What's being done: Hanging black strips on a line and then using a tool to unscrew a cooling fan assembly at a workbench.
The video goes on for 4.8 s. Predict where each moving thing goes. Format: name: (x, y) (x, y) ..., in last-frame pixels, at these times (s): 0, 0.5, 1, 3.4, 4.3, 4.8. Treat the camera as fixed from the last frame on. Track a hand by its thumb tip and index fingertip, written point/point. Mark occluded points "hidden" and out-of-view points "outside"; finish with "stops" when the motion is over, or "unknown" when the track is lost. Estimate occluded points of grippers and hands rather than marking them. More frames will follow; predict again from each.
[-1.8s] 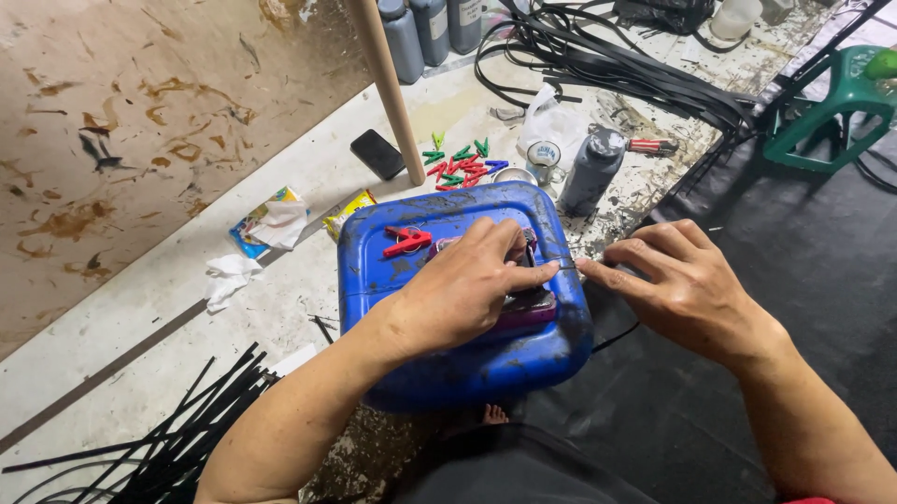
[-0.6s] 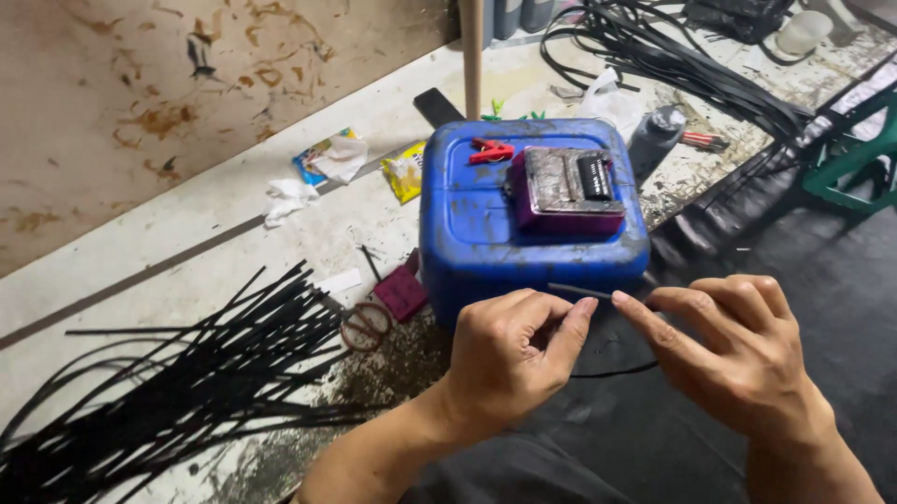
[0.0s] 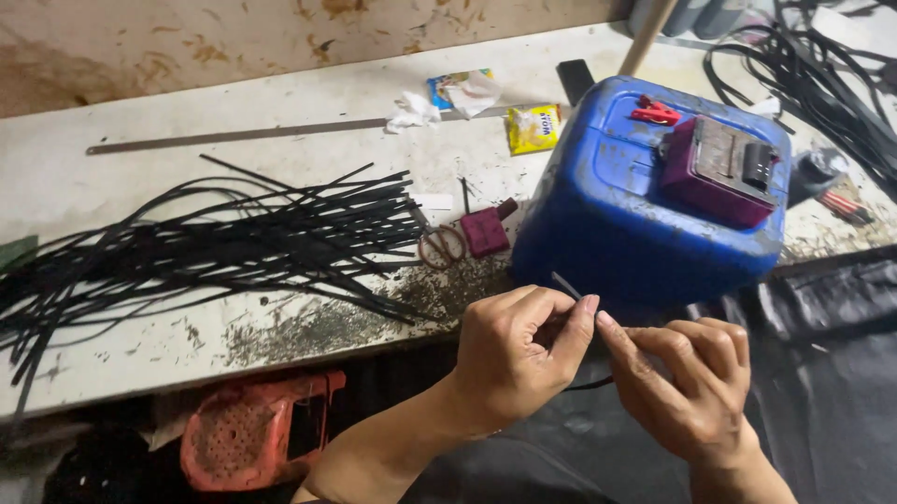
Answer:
black strip: (589, 385) (426, 366) outside outside outside outside
left hand: (593, 300)/(568, 332) (444, 396)/(440, 426) outside outside outside outside
right hand: (616, 328)/(599, 322) (476, 410)/(489, 377) (337, 473)/(345, 457) outside outside outside

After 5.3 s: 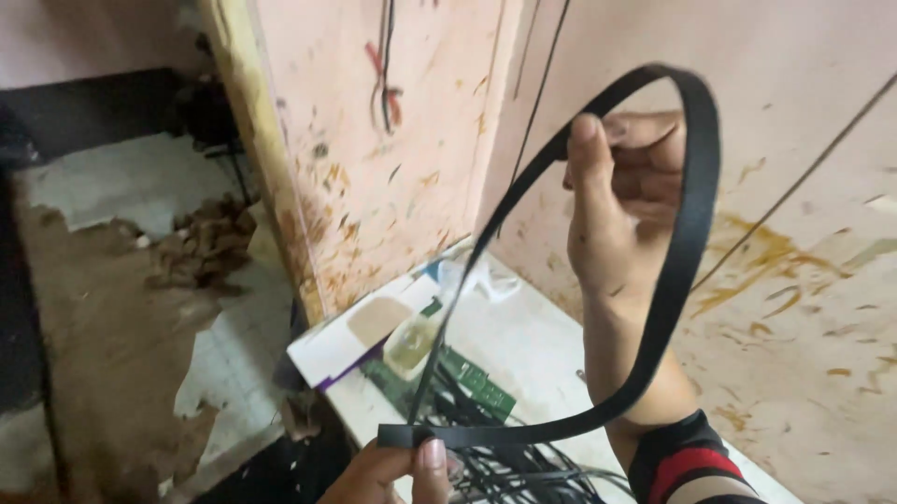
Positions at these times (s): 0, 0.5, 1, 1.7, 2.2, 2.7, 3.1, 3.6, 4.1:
black strip: (673, 76) outside outside outside outside outside outside stops
left hand: (431, 411)/(452, 444) (537, 63)/(543, 95) outside outside outside outside outside outside outside
right hand: (586, 124)/(605, 146) outside (807, 42)/(805, 59) (658, 152)/(670, 163) outside outside outside outside outside

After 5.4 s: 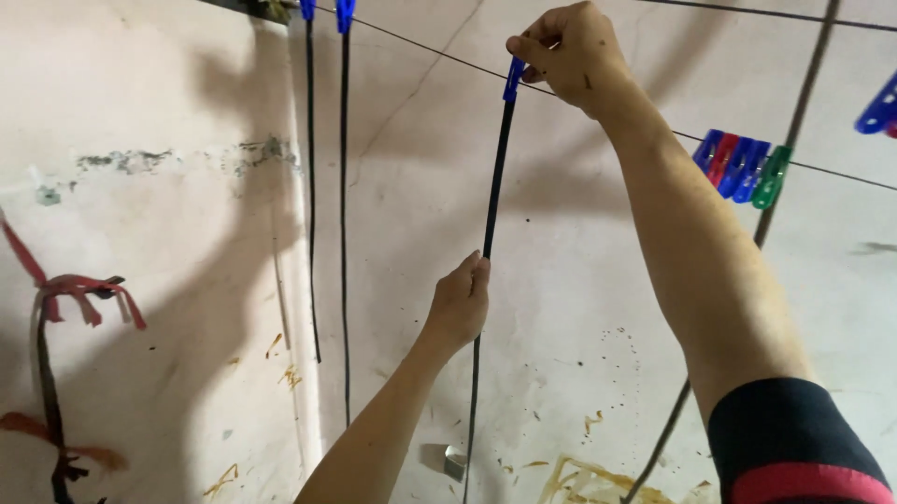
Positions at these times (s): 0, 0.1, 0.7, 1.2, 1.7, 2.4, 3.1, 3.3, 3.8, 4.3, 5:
black strip: (488, 245) (466, 245) (399, 197) (377, 185) outside stops
blue clothespin: (513, 78) (495, 69) (430, 28) (407, 26) (391, 34) hidden hidden hidden hidden hidden hidden
left hand: (484, 262)/(478, 252) (471, 258)/(465, 250) (417, 222)/(428, 245) (396, 215)/(404, 240) (427, 265)/(408, 243) outside/(579, 498) outside outside unknown
right hand: (513, 41)/(524, 59) (498, 32)/(508, 54) (435, 5)/(437, 21) outside/(419, 5) (418, 88)/(428, 58) (461, 389)/(462, 355) outside outside unknown

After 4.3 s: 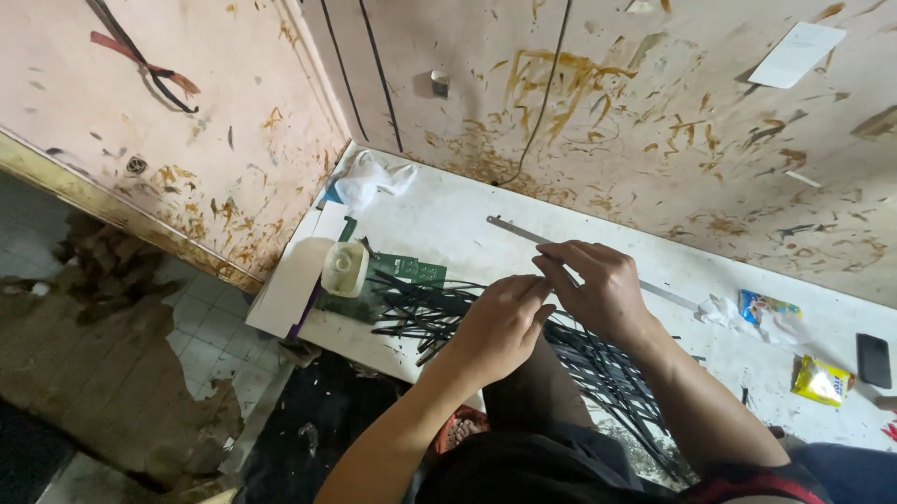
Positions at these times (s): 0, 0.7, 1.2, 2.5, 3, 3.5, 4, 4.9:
black strip: hidden hidden hidden hidden hidden (675, 405) (817, 457) outside
left hand: (551, 308)/(555, 286) (511, 292)/(517, 270) (508, 329)/(512, 311) (655, 452)/(652, 450) (660, 463)/(656, 456) (728, 502)/(724, 496) outside outside
right hand: (540, 257)/(538, 250) (513, 262)/(511, 255) (515, 306)/(516, 304) (610, 378)/(613, 376) (602, 374)/(606, 372) (694, 416)/(691, 411) (857, 483)/(849, 478) outside

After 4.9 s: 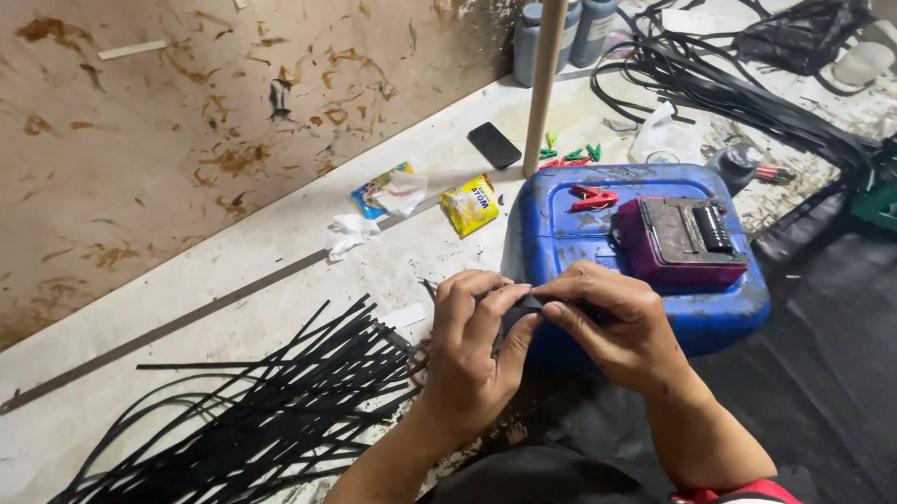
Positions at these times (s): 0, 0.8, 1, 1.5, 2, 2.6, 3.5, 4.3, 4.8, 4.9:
black strip: (527, 301) (666, 243) (663, 228) (668, 216) (662, 215) (661, 216) (562, 231) (698, 218) stops
left hand: (533, 315)/(521, 285) (656, 257)/(663, 244) (632, 220)/(628, 241) (668, 218)/(678, 215) (650, 219)/(657, 214) (650, 219)/(656, 216) (682, 221)/(684, 227) (687, 222)/(685, 227) stops
right hand: (547, 307)/(535, 294) (678, 240)/(688, 247) (727, 217)/(737, 226) (727, 213)/(718, 216) (711, 212)/(701, 213) (717, 213)/(702, 220) (741, 214)/(730, 220) (727, 219)/(708, 216) (740, 222)/(722, 217) (736, 218)/(715, 215)

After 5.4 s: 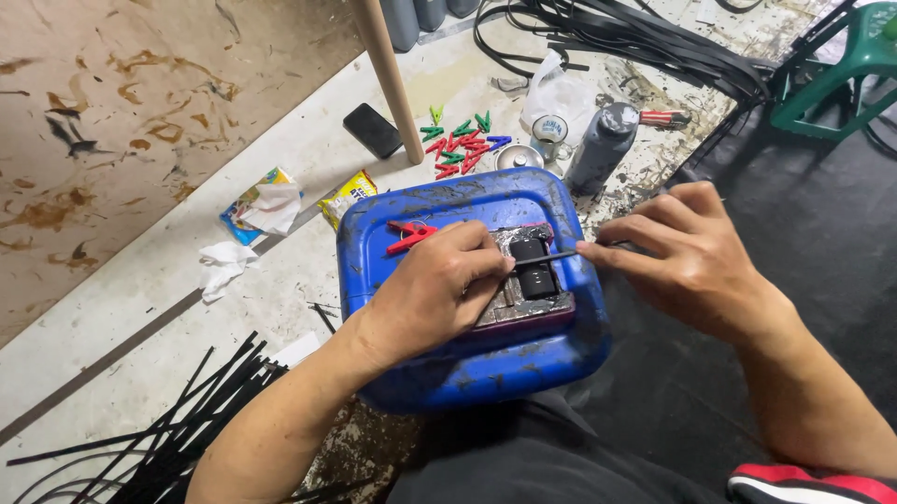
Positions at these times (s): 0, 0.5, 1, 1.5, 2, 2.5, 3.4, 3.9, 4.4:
black strip: (540, 259) (519, 264) (519, 263) (517, 265) (521, 264) (520, 266) (541, 264) stops
right hand: (601, 252)/(575, 248) (554, 265)/(531, 261) (555, 264)/(529, 262) (554, 267)/(530, 263) (558, 269)/(532, 265) (562, 271)/(533, 265) (591, 266)/(571, 263) (595, 262)/(571, 263) (589, 267)/(572, 265)

